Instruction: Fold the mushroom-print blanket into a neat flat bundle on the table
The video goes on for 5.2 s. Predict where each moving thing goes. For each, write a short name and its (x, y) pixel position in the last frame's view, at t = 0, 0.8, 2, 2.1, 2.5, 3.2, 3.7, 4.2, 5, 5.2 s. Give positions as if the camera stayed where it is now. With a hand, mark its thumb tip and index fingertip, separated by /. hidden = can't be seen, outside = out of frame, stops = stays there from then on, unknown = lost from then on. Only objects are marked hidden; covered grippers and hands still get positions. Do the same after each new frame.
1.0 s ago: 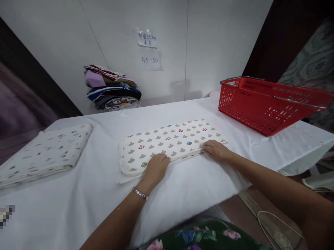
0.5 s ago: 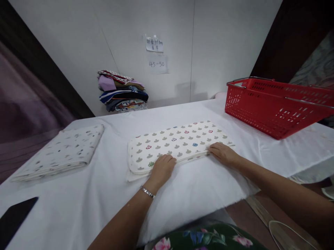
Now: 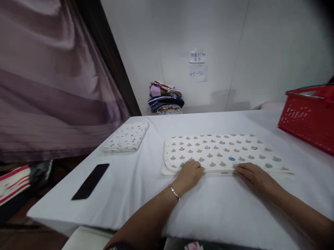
left hand: (203, 173)/(202, 173) (175, 172)/(177, 169) (176, 170)/(178, 173) stops
right hand: (242, 175)/(234, 170) (192, 171)/(190, 172) (187, 170)/(186, 173) (188, 170)/(185, 172) stops

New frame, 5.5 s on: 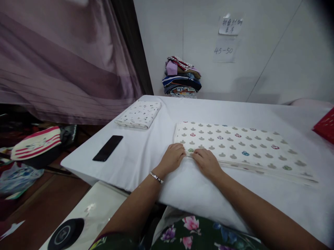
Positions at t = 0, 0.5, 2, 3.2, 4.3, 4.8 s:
white mushroom-print blanket: (236, 147) (236, 147) (235, 149) (226, 145) stops
left hand: (184, 154)/(186, 156) (184, 155)/(187, 157) (174, 134)/(175, 137) (174, 135)/(177, 134) stops
right hand: (196, 157)/(192, 158) (196, 157)/(194, 159) (180, 150)/(178, 154) (178, 135)/(178, 136) stops

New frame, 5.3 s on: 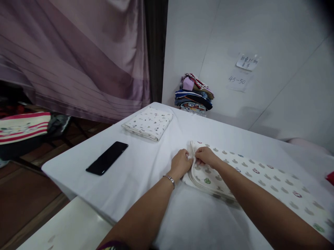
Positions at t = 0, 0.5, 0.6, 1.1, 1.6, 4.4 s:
white mushroom-print blanket: (253, 184) (251, 183) (251, 182) (245, 181) stops
left hand: (191, 159)/(189, 155) (193, 157)/(193, 159) (193, 158)/(193, 159) (195, 158)/(197, 161) (195, 159)/(197, 160) (189, 152)/(191, 153)
right hand: (196, 157)/(196, 157) (196, 154)/(194, 154) (198, 147)/(196, 148) (194, 144)/(195, 145) unknown

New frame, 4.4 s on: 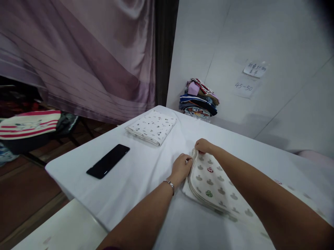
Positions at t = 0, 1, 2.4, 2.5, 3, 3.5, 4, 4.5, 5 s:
left hand: (191, 160)/(193, 161) (195, 154)/(195, 154) (195, 155)/(198, 156) (195, 154)/(198, 156) (196, 153)/(196, 154) (194, 152)/(194, 152) (194, 155)/(197, 151) (193, 155)/(196, 150) (193, 152)/(194, 150)
right hand: (197, 150)/(195, 152) (199, 152)/(195, 150) (200, 154)/(199, 154) (201, 154)/(199, 154) (200, 150)/(198, 151) (199, 151)/(197, 150) (196, 153)/(195, 149) (193, 155)/(194, 148) (193, 154)/(194, 147)

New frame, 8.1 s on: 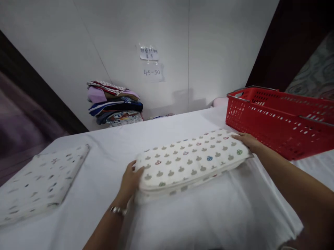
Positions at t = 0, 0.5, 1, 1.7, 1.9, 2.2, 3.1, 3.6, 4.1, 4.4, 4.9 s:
left hand: (141, 167)/(135, 162) (152, 175)/(141, 165) (151, 181)/(145, 171) (172, 189)/(178, 182) (171, 187)/(179, 181) (173, 190)/(178, 186) (171, 188)/(177, 182) (173, 188)/(180, 180) (194, 179)/(199, 176) (195, 181)/(199, 177) (169, 168)/(167, 160)
right hand: (229, 139)/(229, 139) (239, 152)/(241, 152) unknown

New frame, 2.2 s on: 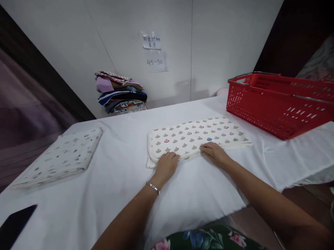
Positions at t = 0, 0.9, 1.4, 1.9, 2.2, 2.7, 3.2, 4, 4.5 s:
white mushroom-print blanket: (196, 139) (192, 138) (192, 139) (193, 137) (194, 136) (193, 137) (195, 140) (169, 137) (167, 136)
left hand: (175, 160)/(179, 158) (173, 159)/(178, 155) (175, 158)/(181, 153) (193, 152)/(197, 151) (194, 154)/(198, 152) (172, 143)/(170, 137) (156, 135)/(152, 135) (130, 136)/(119, 134) (178, 146)/(179, 145)
right hand: (204, 151)/(199, 150) (212, 150)/(208, 147) (227, 146)/(221, 144) (228, 146)/(222, 143) (229, 147)/(222, 144) (244, 135)/(242, 131) (228, 128)/(233, 128) (200, 123)/(203, 120) (214, 132)/(209, 131)

